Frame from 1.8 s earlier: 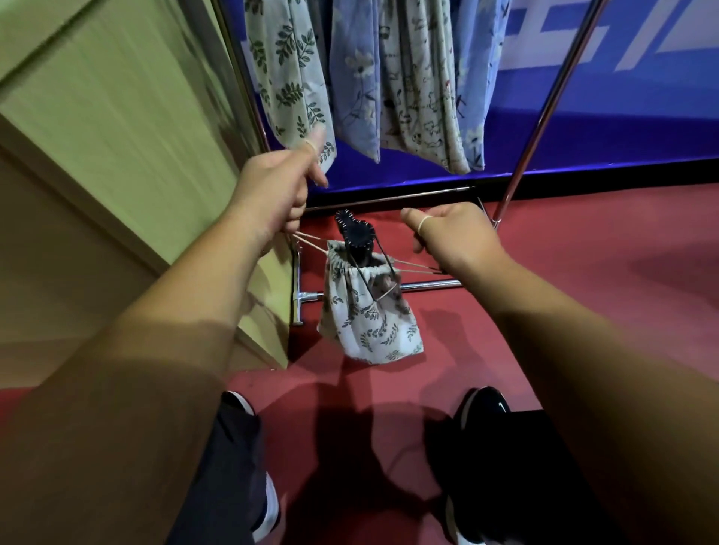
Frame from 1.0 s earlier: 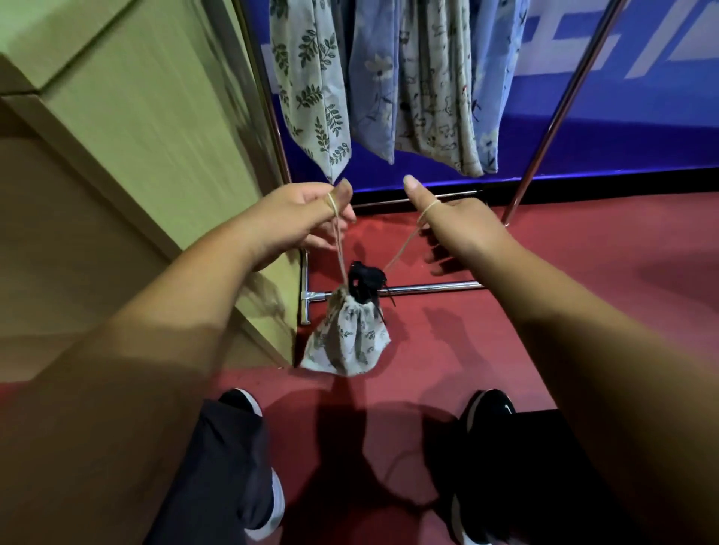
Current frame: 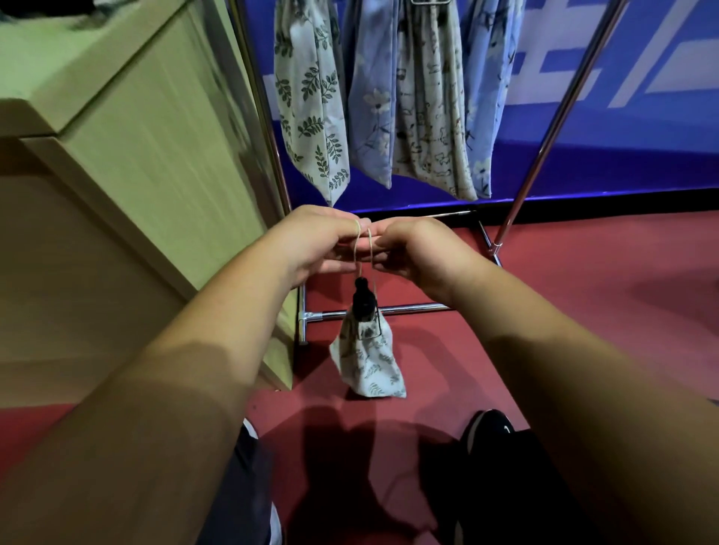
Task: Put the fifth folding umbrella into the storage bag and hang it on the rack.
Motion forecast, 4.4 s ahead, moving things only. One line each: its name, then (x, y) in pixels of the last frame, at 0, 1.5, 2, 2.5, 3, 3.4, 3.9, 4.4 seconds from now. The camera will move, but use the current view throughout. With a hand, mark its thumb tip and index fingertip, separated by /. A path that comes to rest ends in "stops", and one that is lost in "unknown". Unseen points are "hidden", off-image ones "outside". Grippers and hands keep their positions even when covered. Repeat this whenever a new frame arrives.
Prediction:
leaf-print drawstring bag with black item inside: (367, 352) (458, 365) (585, 353) (674, 142) (601, 30) (559, 48) (579, 40) outside
left hand: (369, 228)/(369, 227) (590, 74)/(566, 108) outside outside outside outside outside outside
right hand: (373, 248)/(357, 245) (661, 58)/(653, 74) unknown

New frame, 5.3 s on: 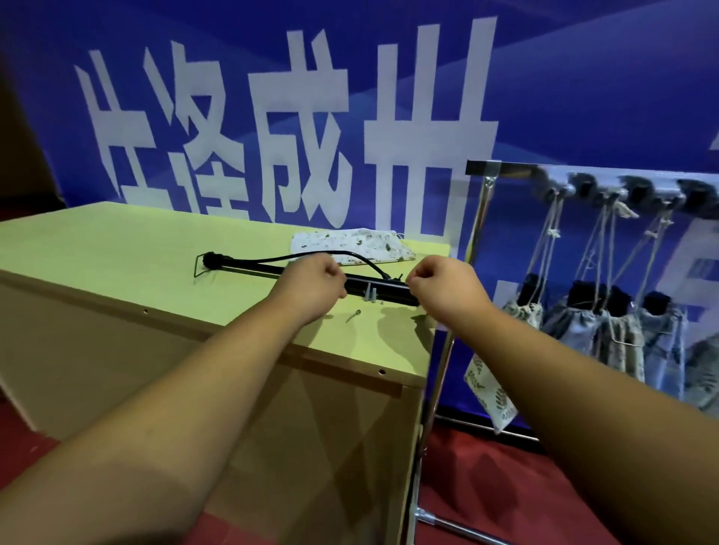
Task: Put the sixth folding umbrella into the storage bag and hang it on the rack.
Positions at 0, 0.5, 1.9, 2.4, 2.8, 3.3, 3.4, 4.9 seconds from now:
white drawstring bag with small cartoon print: (351, 245) (345, 248) (459, 286) (553, 332) (503, 387) (374, 416) (341, 419) (373, 445)
left hand: (336, 274)/(346, 280) (372, 234)/(360, 251) (562, 113)/(512, 122) (528, 220)/(547, 210) (432, 271)/(452, 291) (329, 339)/(309, 355) (318, 344)/(295, 362) (376, 360)/(376, 371)
right hand: (417, 276)/(409, 280) (388, 270)/(387, 258) (575, 144)/(572, 181) (616, 200)/(647, 218) (506, 290)/(523, 301) (365, 347)/(370, 354) (364, 323)/(358, 333) (422, 341)/(420, 336)

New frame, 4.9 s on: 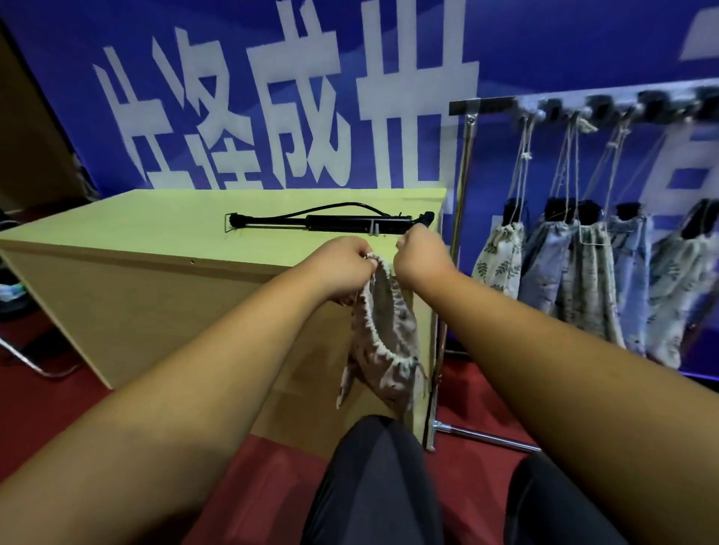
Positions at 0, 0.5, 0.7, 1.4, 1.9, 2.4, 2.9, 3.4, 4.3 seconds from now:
white drawstring bag with small cartoon print: (382, 343) (480, 344) (503, 366) (518, 432) (515, 417) (494, 498) stops
left hand: (372, 259)/(373, 269) (474, 259)/(479, 271) (500, 290)/(504, 298) (526, 370)/(521, 372) (507, 373)/(500, 378) (501, 394)/(491, 396) (481, 357)/(490, 365) (428, 267)/(434, 277) (342, 226)/(343, 239)
right hand: (411, 250)/(408, 247) (491, 266)/(492, 276) (510, 320)/(510, 323) (521, 391)/(548, 391) (557, 424)/(558, 426) (552, 425)/(542, 418) (504, 366)/(497, 369) (448, 248)/(441, 254) (364, 226)/(377, 217)

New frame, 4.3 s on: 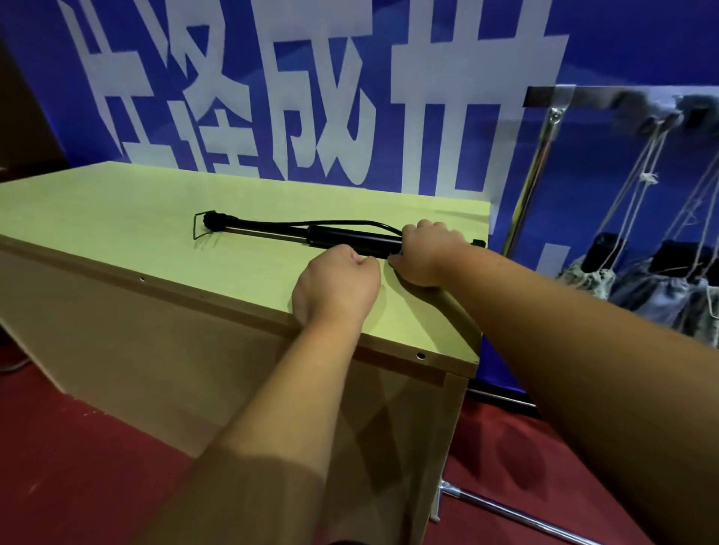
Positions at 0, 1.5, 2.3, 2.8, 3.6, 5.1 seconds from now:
black hand pump with hose: (348, 239) (688, 332) (631, 415) (638, 428) (645, 437) (618, 467)
left hand: (361, 255)/(360, 273) outside/(714, 324) (642, 430)/(650, 448) (631, 463)/(637, 479) (637, 489)/(636, 499) (608, 389)/(578, 366)
right hand: (389, 253)/(408, 240) (707, 436)/(694, 446) (645, 423)/(631, 442) (654, 412)/(639, 435) (648, 427)/(662, 465) (621, 490)/(619, 483)

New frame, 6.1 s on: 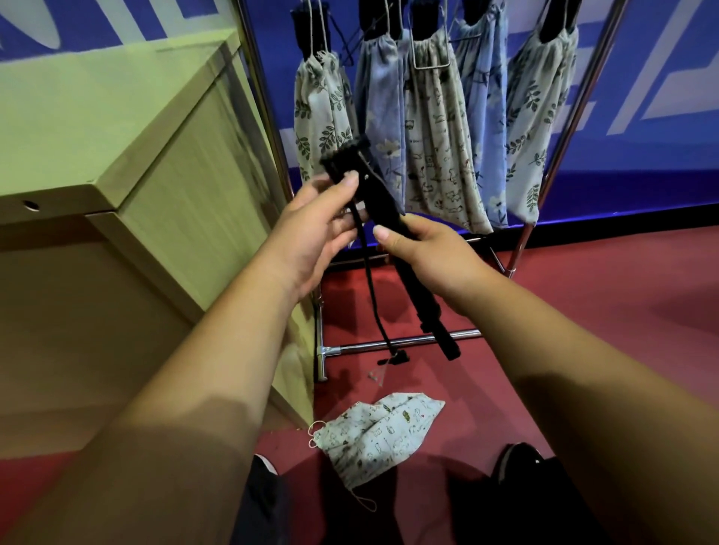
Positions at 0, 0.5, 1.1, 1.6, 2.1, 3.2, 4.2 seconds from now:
black hand pump with hose: (395, 247) (414, 210) (421, 207) (427, 206) (445, 202) (424, 256) (434, 389)
left hand: (358, 187)/(357, 179) (386, 303)/(382, 288) (395, 321)/(379, 304) (419, 335)/(423, 309) (435, 329)/(433, 306) (361, 335)/(367, 298) (375, 413)/(368, 372)
right hand: (378, 232)/(373, 233) (403, 183)/(391, 198) (421, 169)/(404, 187) (429, 171)/(400, 200) (455, 168)/(421, 201) (394, 267)/(409, 321) (415, 403)/(409, 403)

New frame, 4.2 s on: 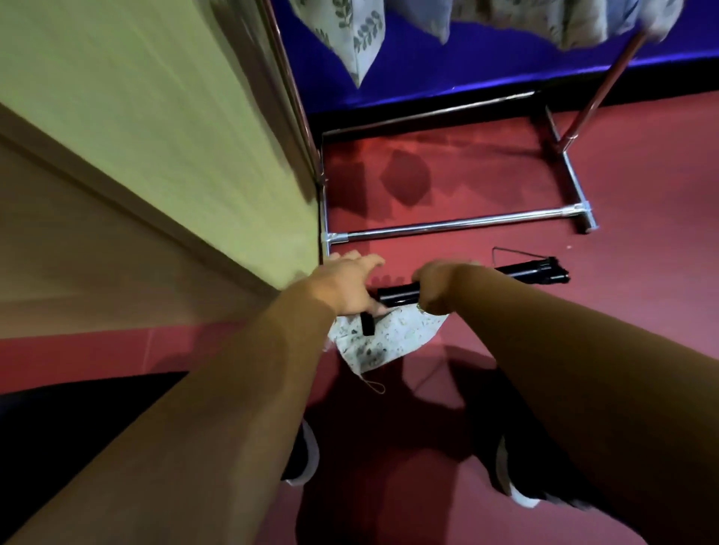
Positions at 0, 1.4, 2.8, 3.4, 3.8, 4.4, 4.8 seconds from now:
white drawstring bag with small cartoon print: (384, 335) (391, 320) (397, 331) (397, 251) (378, 223) (332, 255) (346, 256)
black hand pump with hose: (461, 285) (467, 287) (477, 221) (441, 168) (441, 160) (452, 200) (439, 241)
left hand: (387, 312)/(380, 265) (341, 330)/(342, 326) (395, 167)/(384, 135) (325, 197)/(332, 183) (337, 147)/(317, 171) (293, 174)/(318, 176) (331, 141)/(332, 163)
right hand: (435, 301)/(427, 300) (478, 303)/(479, 301) (409, 201)/(422, 185) (392, 163)/(394, 149) (381, 151)/(391, 141) (379, 125)/(397, 118) (375, 174)/(377, 186)

